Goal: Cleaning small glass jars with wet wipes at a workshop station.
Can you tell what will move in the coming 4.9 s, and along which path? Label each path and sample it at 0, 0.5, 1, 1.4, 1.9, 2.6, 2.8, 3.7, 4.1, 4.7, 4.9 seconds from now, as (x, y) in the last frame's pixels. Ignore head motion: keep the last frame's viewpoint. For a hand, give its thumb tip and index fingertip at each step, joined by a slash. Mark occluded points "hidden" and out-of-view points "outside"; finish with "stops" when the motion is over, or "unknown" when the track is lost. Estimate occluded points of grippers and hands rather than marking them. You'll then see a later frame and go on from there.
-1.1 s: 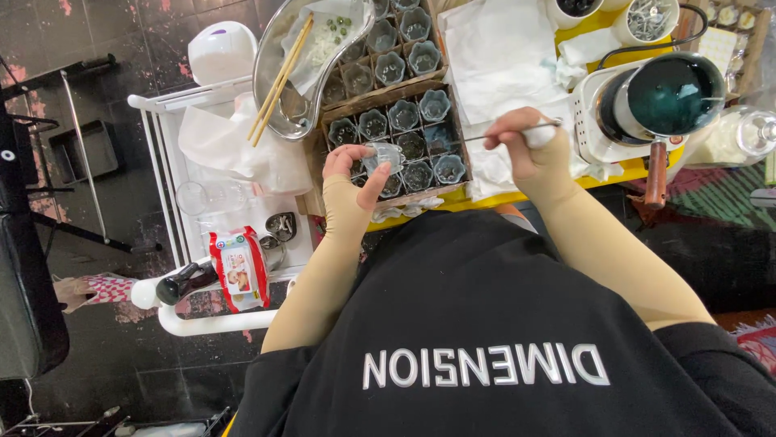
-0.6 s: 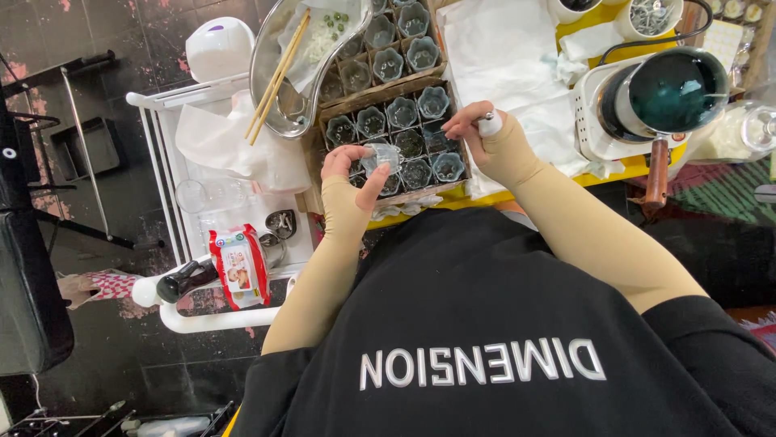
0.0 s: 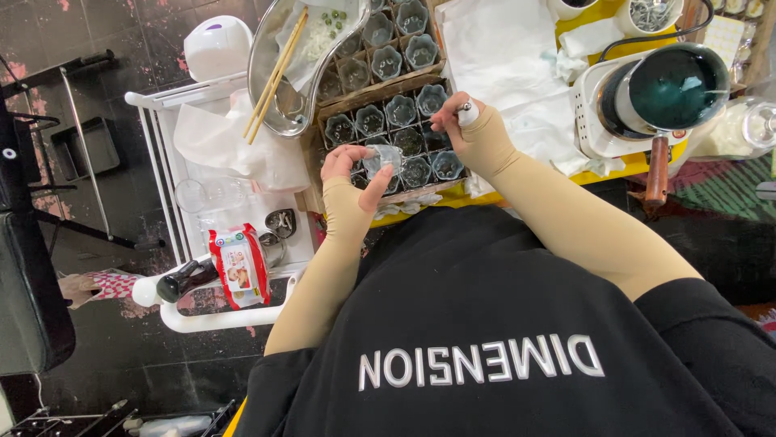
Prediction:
small clear glass jar: (383, 159) (386, 158) (384, 160) (387, 159) (389, 154) (409, 149) (408, 147) (407, 151) (400, 148) (370, 168) (363, 171)
long thin metal spoon: (451, 118) (468, 112) (464, 99) (481, 100) (699, 122) (734, 178) (743, 182) (750, 170) outside (462, 139) (442, 141)
left hand: (388, 171)/(370, 157) (391, 171)/(372, 157) (390, 172)/(370, 158) (393, 169)/(374, 156) (393, 165)/(376, 149) (410, 160)/(393, 143) (409, 158)/(393, 141) (409, 162)/(394, 146) (400, 160)/(384, 145) (371, 179)/(354, 166) (365, 181)/(348, 169)
right hand: (445, 116)/(445, 117) (468, 106)/(470, 106) (465, 88)/(466, 91) (474, 91)/(481, 91) (737, 123)/(751, 130) (766, 183)/(772, 196) outside outside outside (462, 139)/(458, 141) (443, 139)/(440, 142)

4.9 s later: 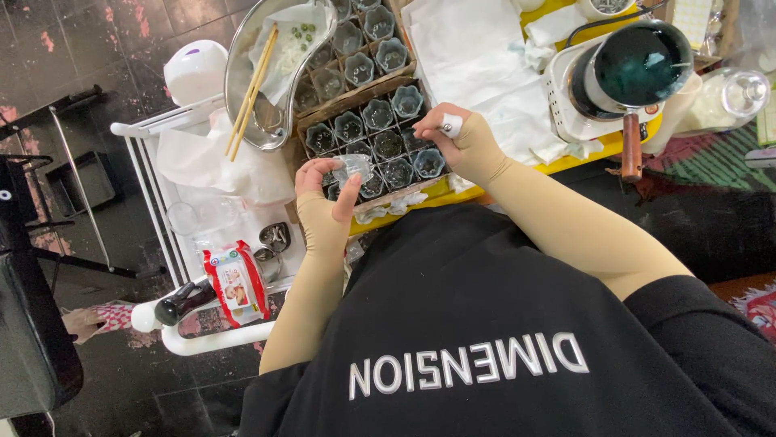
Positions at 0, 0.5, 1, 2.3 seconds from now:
small clear glass jar: (353, 169) (353, 165) (353, 165) (366, 157)
long thin metal spoon: (428, 131) (439, 121) (438, 122) (577, 116)
left hand: (356, 178)/(337, 168) (355, 175)/(338, 164) (357, 175)/(338, 165) (368, 167)/(350, 156)
right hand: (429, 129)/(426, 131) (434, 121)/(432, 126) (438, 119)/(436, 123) (654, 102)/(621, 96)

